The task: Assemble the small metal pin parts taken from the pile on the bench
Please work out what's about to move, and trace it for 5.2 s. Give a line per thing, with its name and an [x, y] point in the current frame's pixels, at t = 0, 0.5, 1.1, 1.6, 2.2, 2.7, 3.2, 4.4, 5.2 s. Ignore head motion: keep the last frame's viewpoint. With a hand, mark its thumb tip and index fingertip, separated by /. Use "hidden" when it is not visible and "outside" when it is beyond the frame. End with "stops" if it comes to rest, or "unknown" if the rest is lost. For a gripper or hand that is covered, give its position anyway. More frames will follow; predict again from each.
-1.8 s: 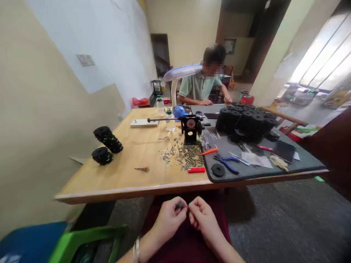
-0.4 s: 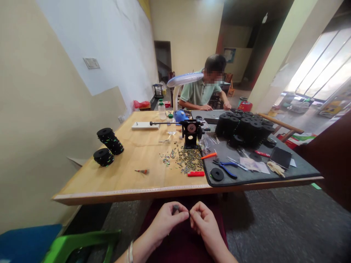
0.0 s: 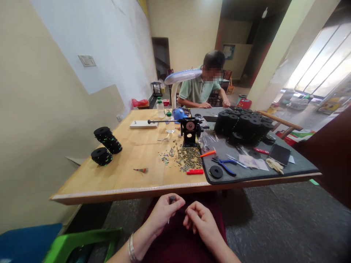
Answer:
small threader tool with grey head and white stem: [172, 200] [176, 191] [169, 176] [166, 169] [163, 173] stops
left hand: [185, 200]/[183, 205] [188, 193]/[186, 199] [173, 177]/[172, 176] [165, 170]/[168, 171] [202, 217]/[208, 206] [196, 218]/[200, 210] [189, 215]/[195, 212] [187, 164]/[190, 167] [187, 196]/[185, 194]
right hand: [187, 207]/[188, 215] [185, 196]/[185, 197] [200, 186]/[203, 192] [201, 189]/[203, 195] [208, 181]/[209, 184] [226, 174]/[228, 176] [223, 178]/[225, 181] [207, 199]/[207, 205] [194, 206]/[192, 213]

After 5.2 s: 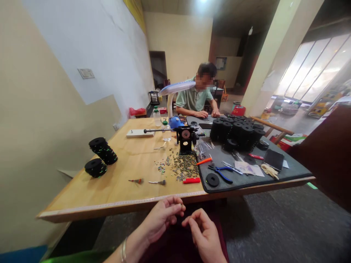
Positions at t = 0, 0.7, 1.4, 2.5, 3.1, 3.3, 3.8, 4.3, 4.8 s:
tiny brass pin part: [182, 209] [179, 213] [181, 213] [182, 215] stops
left hand: [183, 207]/[181, 204] [179, 213]/[179, 211] [179, 213]/[180, 211] [183, 218]/[182, 216] [181, 211]/[179, 212] [184, 218]/[184, 217] [182, 213]/[182, 213] [183, 215]/[182, 213] [183, 217]/[182, 216]
right hand: [190, 218]/[189, 225] [182, 220]/[183, 230] [182, 220]/[183, 229] [182, 214]/[183, 220] [183, 213]/[185, 220] [183, 214]/[185, 221] [186, 212]/[183, 220] [182, 217]/[186, 224] [181, 218]/[185, 224]

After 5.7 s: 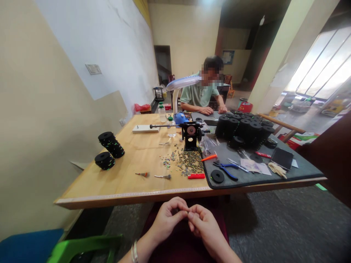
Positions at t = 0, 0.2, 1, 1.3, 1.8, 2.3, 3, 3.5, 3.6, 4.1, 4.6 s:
small threader tool with grey head and white stem: [164, 177] [164, 177] [164, 177] [164, 177] [164, 177] [164, 177] [167, 176] [180, 212] [182, 214] stops
left hand: [188, 212]/[188, 214] [188, 209]/[186, 214] [184, 197]/[180, 203] [172, 189]/[167, 193] [184, 187]/[180, 194] [184, 201]/[182, 209] [165, 177]/[171, 172] [184, 208]/[180, 208] [186, 211]/[181, 210] [185, 214]/[178, 215] [183, 213]/[178, 214]
right hand: [187, 210]/[190, 216] [187, 211]/[191, 218] [188, 213]/[186, 221] [190, 209]/[190, 217] [192, 211]/[187, 210] [182, 212]/[185, 217] [191, 203]/[193, 209] [191, 204]/[193, 209] [189, 205]/[192, 210] [186, 207]/[189, 213] [185, 208]/[188, 214]

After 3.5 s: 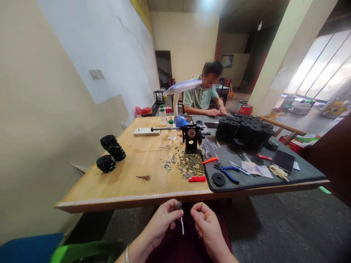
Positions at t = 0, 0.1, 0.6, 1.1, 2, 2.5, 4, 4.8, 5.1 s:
left hand: [185, 212]/[181, 212] [187, 215]/[182, 214] [186, 218]/[179, 219] [184, 217]/[179, 218] [189, 213]/[184, 216] [187, 210]/[181, 213] [189, 216]/[183, 219] [187, 216]/[185, 219] [188, 213]/[187, 214]
right hand: [192, 208]/[194, 213] [190, 208]/[193, 214] [187, 210]/[191, 217] [186, 212]/[189, 218] [188, 210]/[192, 216] [187, 215]/[190, 223] [188, 210]/[190, 218] [190, 209]/[192, 216] [188, 212]/[190, 218]

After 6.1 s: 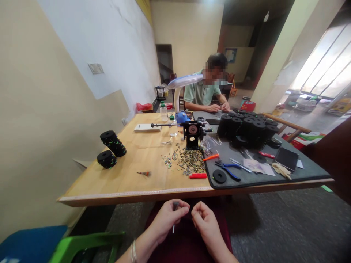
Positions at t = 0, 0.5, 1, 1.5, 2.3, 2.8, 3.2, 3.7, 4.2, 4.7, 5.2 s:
small threader tool with grey head and white stem: [175, 214] [176, 206] [178, 210] [186, 214] [186, 217] [183, 214] [181, 213] [181, 213] [180, 211] [180, 208] [182, 212]
left hand: [190, 208]/[189, 209] [189, 208]/[186, 212] [185, 213]/[184, 204] [190, 210]/[183, 211] [191, 211]/[185, 213] [190, 209]/[187, 211] [188, 207]/[185, 210] [188, 208]/[185, 211] [188, 207]/[184, 211] [186, 208]/[184, 212] [186, 213]/[185, 217]
right hand: [190, 210]/[195, 216] [185, 209]/[188, 216] [192, 204]/[195, 211] [192, 203]/[194, 210] [190, 205]/[193, 210] [191, 203]/[192, 210] [189, 210]/[193, 218] [187, 213]/[191, 220] [187, 213]/[191, 220] [187, 213]/[191, 220] [186, 209]/[190, 214]

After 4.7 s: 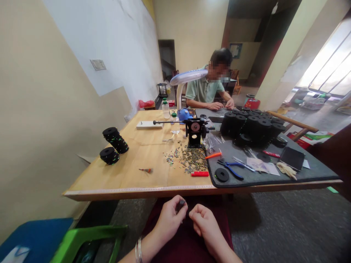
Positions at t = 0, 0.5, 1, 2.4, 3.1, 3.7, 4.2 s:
small threader tool with grey head and white stem: [182, 205] [184, 209] [183, 212] hidden [175, 198] [177, 192] [164, 172]
right hand: [189, 211]/[193, 217] [188, 207]/[191, 212] [194, 201]/[196, 210] [194, 214]/[196, 217] [189, 209]/[192, 217] [190, 204]/[193, 212] [193, 201]/[193, 208]

